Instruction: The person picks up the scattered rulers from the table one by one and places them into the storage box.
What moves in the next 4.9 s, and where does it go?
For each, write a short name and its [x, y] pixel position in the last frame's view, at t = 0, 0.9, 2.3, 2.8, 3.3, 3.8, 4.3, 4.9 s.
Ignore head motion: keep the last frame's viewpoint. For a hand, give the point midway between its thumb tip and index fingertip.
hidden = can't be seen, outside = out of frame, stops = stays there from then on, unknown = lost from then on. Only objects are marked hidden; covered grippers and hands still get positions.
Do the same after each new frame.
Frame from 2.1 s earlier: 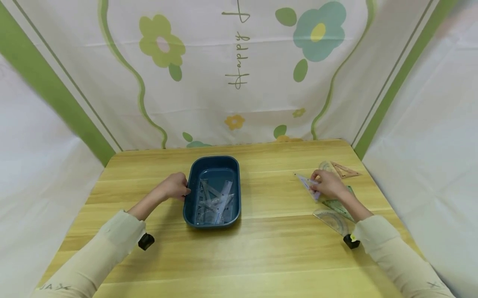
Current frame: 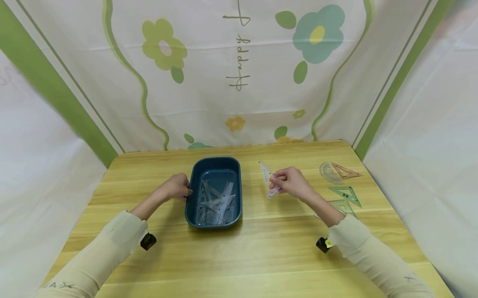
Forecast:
pale purple triangle ruler: [270, 180] [238, 181] [214, 208] [221, 209] stops
large clear protractor: [317, 216] [317, 216] [317, 216] [317, 216] [317, 216] [317, 216] [317, 216] [332, 216]
right hand: [271, 181] [241, 180] [212, 199] [230, 193] [264, 187] [295, 192] [322, 208] [331, 220]

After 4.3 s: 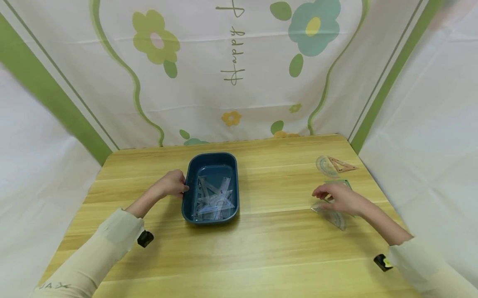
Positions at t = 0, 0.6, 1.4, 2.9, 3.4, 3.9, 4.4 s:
large clear protractor: [331, 215] [327, 211] [322, 212] [286, 197] [262, 194] [240, 189] [220, 186]
right hand: [318, 203] [328, 214] [325, 213] [286, 196] [262, 193] [237, 186] [218, 183]

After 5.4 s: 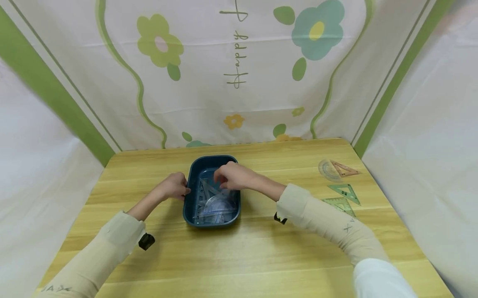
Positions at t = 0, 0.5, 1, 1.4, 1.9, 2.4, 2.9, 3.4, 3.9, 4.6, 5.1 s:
light green long triangle ruler: [341, 205] [341, 205] [341, 205] [341, 205] [339, 205] [339, 205] [337, 202] [332, 201] [327, 198] [310, 194] [291, 186]
right hand: [218, 187] [249, 186] [294, 184] [321, 195] [337, 207] [339, 208] [337, 206] [331, 201] [324, 195] [308, 189] [288, 182]

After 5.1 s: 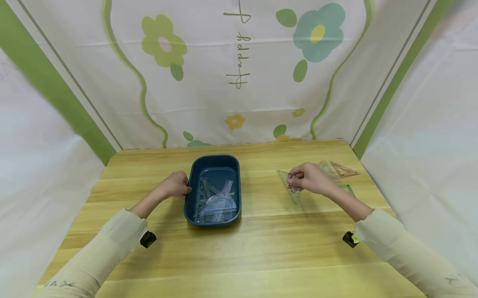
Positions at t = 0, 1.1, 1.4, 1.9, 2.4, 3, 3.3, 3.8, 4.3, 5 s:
light green long triangle ruler: [291, 185] [232, 178] [220, 182] [211, 189] [216, 190] stops
right hand: [288, 182] [226, 172] [216, 176] [211, 185] [211, 180] [234, 182] [261, 178] [304, 172] [333, 179] [346, 192]

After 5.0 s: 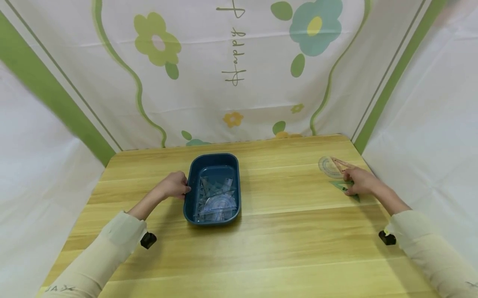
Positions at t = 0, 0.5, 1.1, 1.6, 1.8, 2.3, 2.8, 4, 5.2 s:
teal green triangle ruler: [345, 188] [348, 187] [343, 186] [333, 185] [329, 183] [317, 179] [294, 175] [243, 176] [216, 177]
right hand: [348, 189] [349, 191] [344, 187] [336, 185] [332, 184] [318, 181] [294, 176] [241, 177] [210, 177]

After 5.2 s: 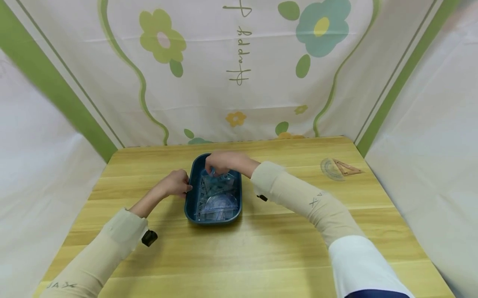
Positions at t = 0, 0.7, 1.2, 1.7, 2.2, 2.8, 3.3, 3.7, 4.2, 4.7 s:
right hand: [212, 176] [227, 168] [272, 160] [304, 161] [328, 162] [331, 171] [329, 176] [328, 173] stops

